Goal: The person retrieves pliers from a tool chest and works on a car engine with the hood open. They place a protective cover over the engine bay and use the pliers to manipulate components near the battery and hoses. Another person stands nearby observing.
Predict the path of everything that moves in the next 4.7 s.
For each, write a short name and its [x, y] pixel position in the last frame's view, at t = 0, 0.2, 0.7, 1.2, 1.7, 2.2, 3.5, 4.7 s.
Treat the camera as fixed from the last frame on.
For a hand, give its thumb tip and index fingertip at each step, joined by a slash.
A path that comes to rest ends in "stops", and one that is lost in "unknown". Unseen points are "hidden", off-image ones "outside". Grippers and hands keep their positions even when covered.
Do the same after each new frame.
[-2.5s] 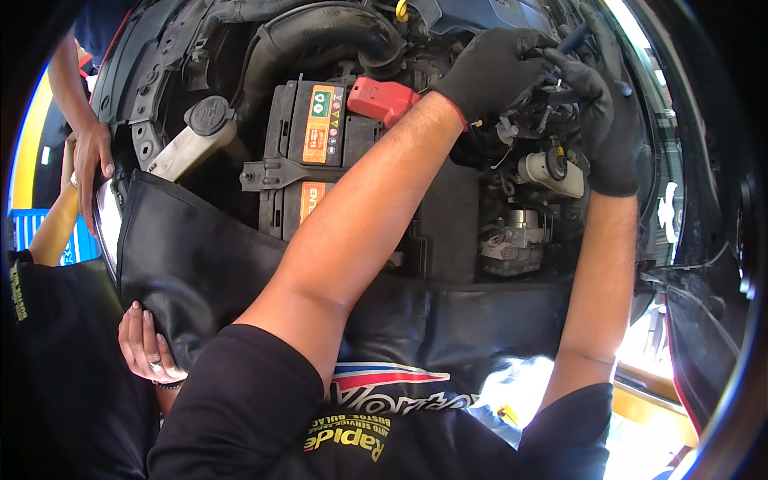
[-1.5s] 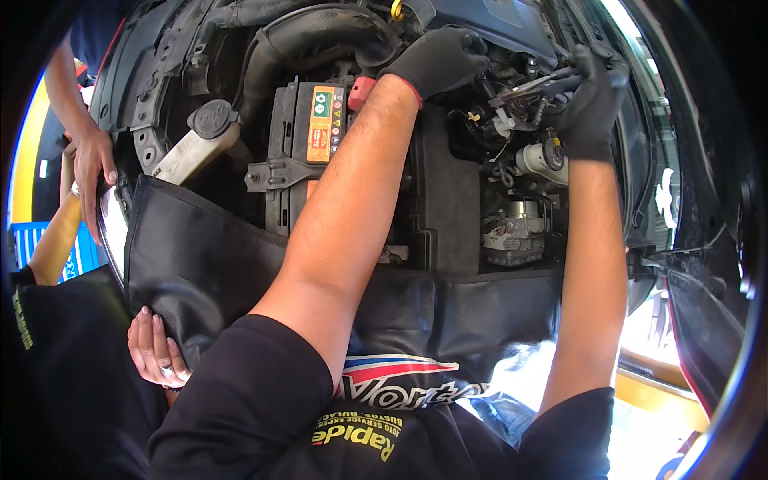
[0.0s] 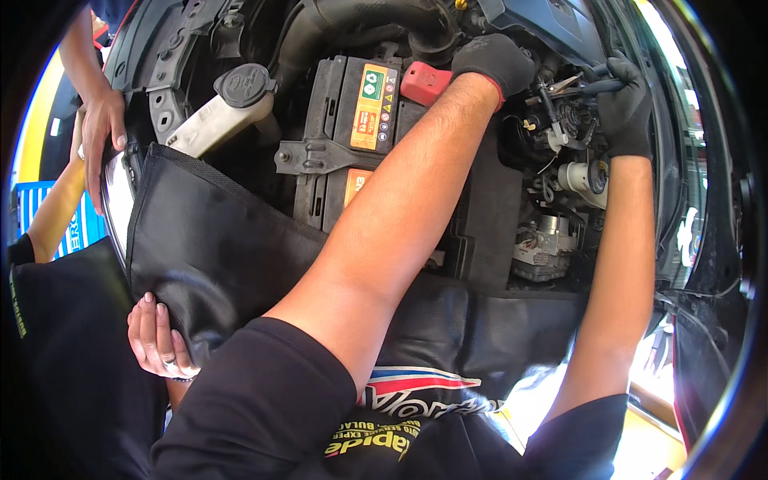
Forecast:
pliers with dark handles: [576, 86] [569, 83] [571, 82] [572, 82] [571, 75] [573, 73] [573, 69] [564, 70]
right hand: [604, 64]/[603, 50] [603, 52]/[598, 44] [606, 51]/[604, 42] [611, 48]/[604, 49] [606, 41]/[596, 42] [597, 47]/[592, 39] [603, 51]/[597, 41] [588, 46]/[584, 48]

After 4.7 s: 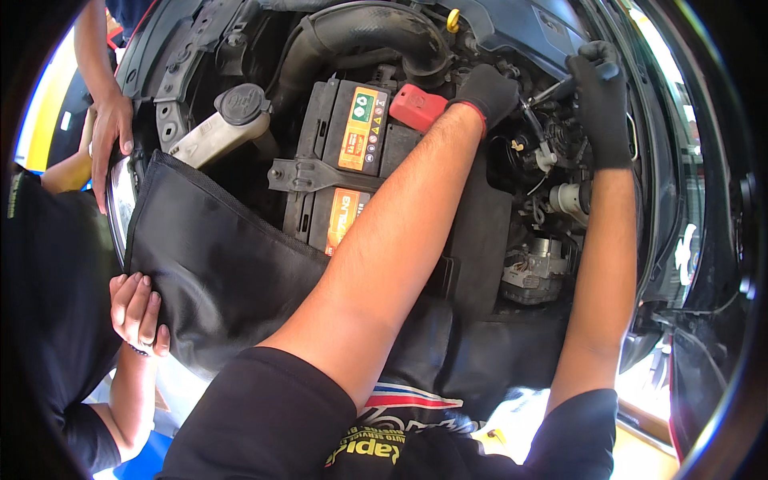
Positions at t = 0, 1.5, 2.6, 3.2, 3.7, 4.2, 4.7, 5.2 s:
pliers with dark handles: [556, 90] [564, 102] [560, 106] [593, 181] [569, 181] [560, 187] [566, 195] [470, 189]
left hand: [512, 91]/[499, 91] [512, 82]/[501, 81] [508, 85]/[491, 88] [492, 89]/[484, 87] [505, 85]/[492, 87] [504, 78]/[495, 74] [492, 84]/[493, 69] outside
right hand: [579, 64]/[576, 67] [589, 79]/[588, 65] [593, 89]/[591, 67] [651, 180]/[654, 143] [626, 177]/[621, 145] [618, 173]/[608, 144] [615, 178]/[610, 148] [471, 230]/[467, 202]

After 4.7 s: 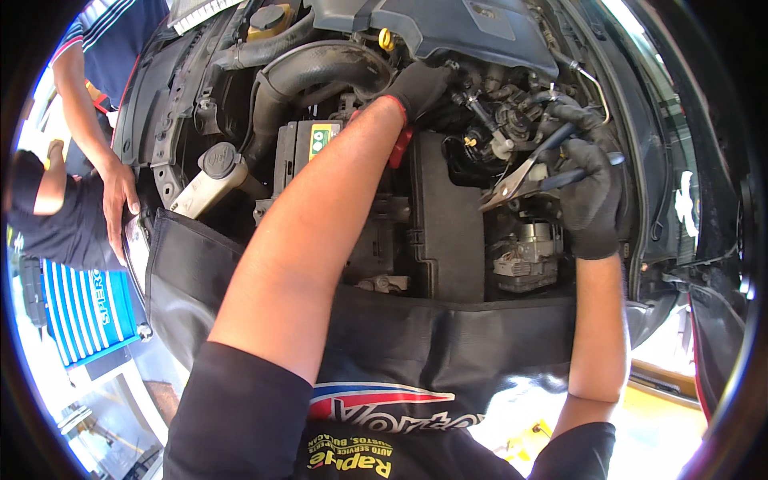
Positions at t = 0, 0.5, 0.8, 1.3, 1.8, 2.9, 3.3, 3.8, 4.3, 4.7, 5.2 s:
pliers with dark handles: [534, 176] [431, 193] [377, 203] [289, 221] hidden [332, 232] [332, 232] [332, 232] [332, 232] hidden hidden
left hand: [445, 87]/[445, 72] [242, 86]/[313, 45] [39, 284]/[76, 204] [69, 350]/[58, 292] [207, 371]/[202, 365] [158, 402]/[165, 405] [202, 379]/[203, 386] [109, 308]/[116, 294] [162, 89]/[320, 66] [362, 265]/[367, 223] [386, 266]/[371, 250]
right hand: [572, 145]/[560, 117] [431, 231]/[417, 206] [300, 266]/[280, 242] [306, 273]/[277, 230] [326, 261]/[316, 242] [215, 313]/[220, 294] [204, 340]/[211, 327] [200, 389]/[197, 373] [498, 169]/[509, 168] [467, 199]/[466, 176] [467, 209]/[469, 197]

